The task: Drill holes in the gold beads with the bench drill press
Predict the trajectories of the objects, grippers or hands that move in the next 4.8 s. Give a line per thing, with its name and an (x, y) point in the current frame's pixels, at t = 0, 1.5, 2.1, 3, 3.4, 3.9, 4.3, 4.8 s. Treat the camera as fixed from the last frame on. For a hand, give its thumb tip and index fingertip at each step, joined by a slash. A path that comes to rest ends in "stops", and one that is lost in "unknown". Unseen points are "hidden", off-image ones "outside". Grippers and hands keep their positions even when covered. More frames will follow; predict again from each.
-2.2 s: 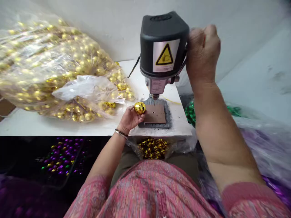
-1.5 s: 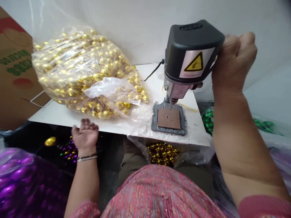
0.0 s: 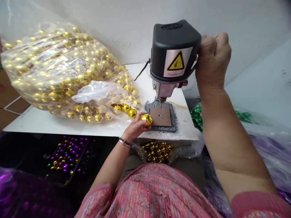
drill press feed lever with red knob: (205, 50) (205, 51) (216, 62) (199, 103) (193, 110) (215, 72) (214, 74) (213, 75)
shiny gold bead: (146, 119) (156, 111) (160, 112) (160, 112) (160, 112) (157, 120) hidden hidden
shiny gold bead: (132, 113) (132, 113) (132, 113) (132, 113) (132, 113) (132, 113) (134, 111) (140, 114)
left hand: (149, 119)/(147, 112) (159, 116)/(158, 106) (163, 118)/(161, 106) (163, 118)/(161, 107) (164, 118)/(162, 108) (161, 128)/(160, 114) (135, 112)/(137, 109) (144, 119)/(143, 113)
right hand: (205, 33)/(210, 48) (201, 33)/(208, 47) (200, 55)/(211, 63) (191, 99)/(191, 99) (187, 106)/(188, 106) (199, 65)/(209, 68) (204, 68)/(206, 75) (202, 68)/(205, 74)

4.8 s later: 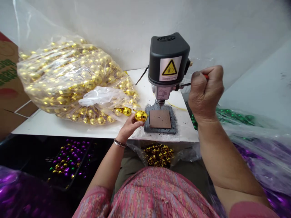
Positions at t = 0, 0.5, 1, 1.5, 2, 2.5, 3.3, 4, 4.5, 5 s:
drill press feed lever with red knob: (205, 79) (204, 78) (203, 78) (200, 93) (194, 105) (201, 98) (207, 82) (205, 84) (205, 83) (205, 81)
shiny gold bead: (141, 116) (153, 114) (158, 114) (159, 115) (160, 114) (161, 115) hidden hidden hidden hidden
shiny gold bead: (127, 111) (127, 111) (127, 111) (127, 111) (127, 111) (127, 111) (131, 112) (141, 115) (154, 113) (158, 114)
left hand: (144, 121)/(143, 116) (156, 119)/(154, 112) (159, 119)/(158, 113) (160, 121)/(160, 110) (161, 121)/(160, 110) (161, 121)/(161, 111) (131, 115)/(129, 111) (143, 118)/(140, 111) (158, 115)/(156, 111) (160, 119)/(157, 109)
right hand: (195, 72)/(198, 78) (197, 71)/(194, 78) (194, 71)/(192, 77) (190, 87)/(192, 90) (187, 101)/(188, 100) (194, 91)/(193, 95) (199, 73)/(199, 81) (199, 76)/(196, 83) (198, 76)/(194, 82) (198, 70)/(196, 80)

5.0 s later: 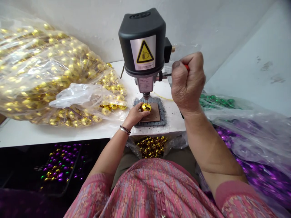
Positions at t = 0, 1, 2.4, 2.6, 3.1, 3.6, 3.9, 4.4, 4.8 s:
drill press feed lever with red knob: (186, 68) (187, 56) (189, 56) (189, 58) (191, 62) (190, 66) (189, 66) (187, 49) (180, 36)
shiny gold bead: (146, 108) (148, 108) (148, 112) (148, 120) (148, 136) hidden hidden hidden hidden
shiny gold bead: (123, 107) (123, 107) (123, 107) (123, 107) (123, 107) (123, 106) (126, 109) (140, 109) (143, 107)
left hand: (149, 112)/(145, 103) (150, 114)/(148, 103) (149, 119)/(149, 105) (147, 127)/(151, 113) (149, 146)/(152, 126) (123, 109)/(123, 106) (128, 113)/(126, 107) (143, 112)/(140, 104) (145, 110)/(142, 102)
right hand: (177, 56)/(177, 68) (172, 48)/(184, 57) (183, 46)/(181, 58) (183, 48)/(182, 60) (188, 52)/(183, 61) (184, 57)/(182, 65) (181, 57)/(183, 67) (177, 40)/(183, 51) (177, 23)/(176, 37)

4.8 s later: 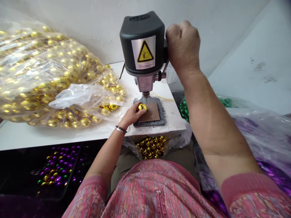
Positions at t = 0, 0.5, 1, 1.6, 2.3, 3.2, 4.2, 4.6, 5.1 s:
drill press feed lever with red knob: (178, 38) (179, 35) (182, 74) (177, 95) (186, 55) (187, 61) (180, 35) (180, 36) (183, 44)
shiny gold bead: (142, 107) (148, 107) (148, 107) (148, 108) (148, 113) hidden hidden hidden hidden
shiny gold bead: hidden hidden hidden hidden hidden (126, 111) (145, 108) (146, 106) hidden
left hand: (145, 110)/(142, 103) (149, 113)/(148, 103) (151, 114)/(148, 102) (151, 114)/(148, 103) (150, 121)/(150, 106) (129, 115)/(125, 107) (146, 113)/(145, 103) (148, 112)/(146, 102) unknown
right hand: (175, 25)/(175, 38) (174, 24)/(176, 37) (170, 69)/(178, 73) (170, 89)/(171, 91) (181, 45)/(179, 55) (179, 51)/(178, 61) (173, 26)/(175, 34) (171, 28)/(177, 35) (173, 35)/(182, 42)

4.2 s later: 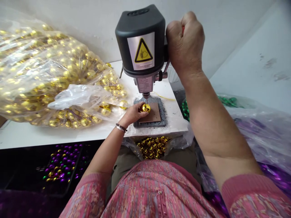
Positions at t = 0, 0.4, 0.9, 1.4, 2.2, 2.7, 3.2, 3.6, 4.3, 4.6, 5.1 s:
drill press feed lever with red knob: (183, 31) (183, 33) (186, 42) (186, 42) (180, 90) (179, 97) (178, 100) (190, 62) (188, 66) (188, 66) (183, 36)
shiny gold bead: (145, 108) (146, 107) hidden hidden (149, 109) (149, 109) (149, 108) (149, 116) hidden hidden hidden
shiny gold bead: (123, 104) (123, 104) (123, 104) (123, 104) (123, 104) (123, 104) (123, 104) (123, 104) (125, 108) (126, 111) (129, 115)
right hand: (174, 22)/(177, 30) (172, 24)/(179, 32) (174, 32)/(185, 39) (173, 31)/(184, 39) (171, 84)/(174, 87) (171, 93)/(173, 92) (171, 93)/(173, 94) (179, 48)/(180, 60) (177, 55)/(180, 68) (176, 58)/(179, 69) (177, 27)/(180, 36)

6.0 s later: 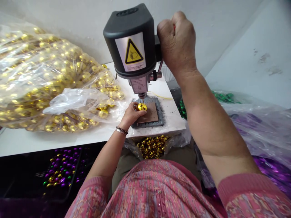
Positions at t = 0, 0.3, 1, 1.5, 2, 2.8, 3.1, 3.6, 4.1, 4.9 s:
drill press feed lever with red knob: (174, 30) (173, 30) (174, 88) (174, 93) (175, 96) (182, 64) (183, 66) (183, 68) (182, 71) (180, 45)
shiny gold bead: (142, 108) (146, 108) (146, 108) (147, 108) (147, 109) (146, 120) (143, 128) hidden hidden hidden
shiny gold bead: hidden hidden hidden hidden hidden hidden hidden hidden (125, 115) (138, 108)
left hand: (145, 112)/(140, 104) (147, 114)/(145, 103) (148, 115)/(144, 102) (149, 115)/(145, 103) (149, 115)/(145, 103) (146, 128)/(146, 112) (145, 137)/(144, 120) (101, 110)/(105, 110) (129, 119)/(122, 107) (143, 111)/(138, 104)
right hand: (163, 19)/(169, 31) (166, 18)/(169, 30) (165, 83)/(169, 85) (166, 90)/(168, 90) (166, 94)/(168, 94) (169, 57)/(173, 67) (169, 58)/(174, 66) (169, 64)/(174, 70) (169, 66)/(173, 71) (163, 39)/(176, 47)

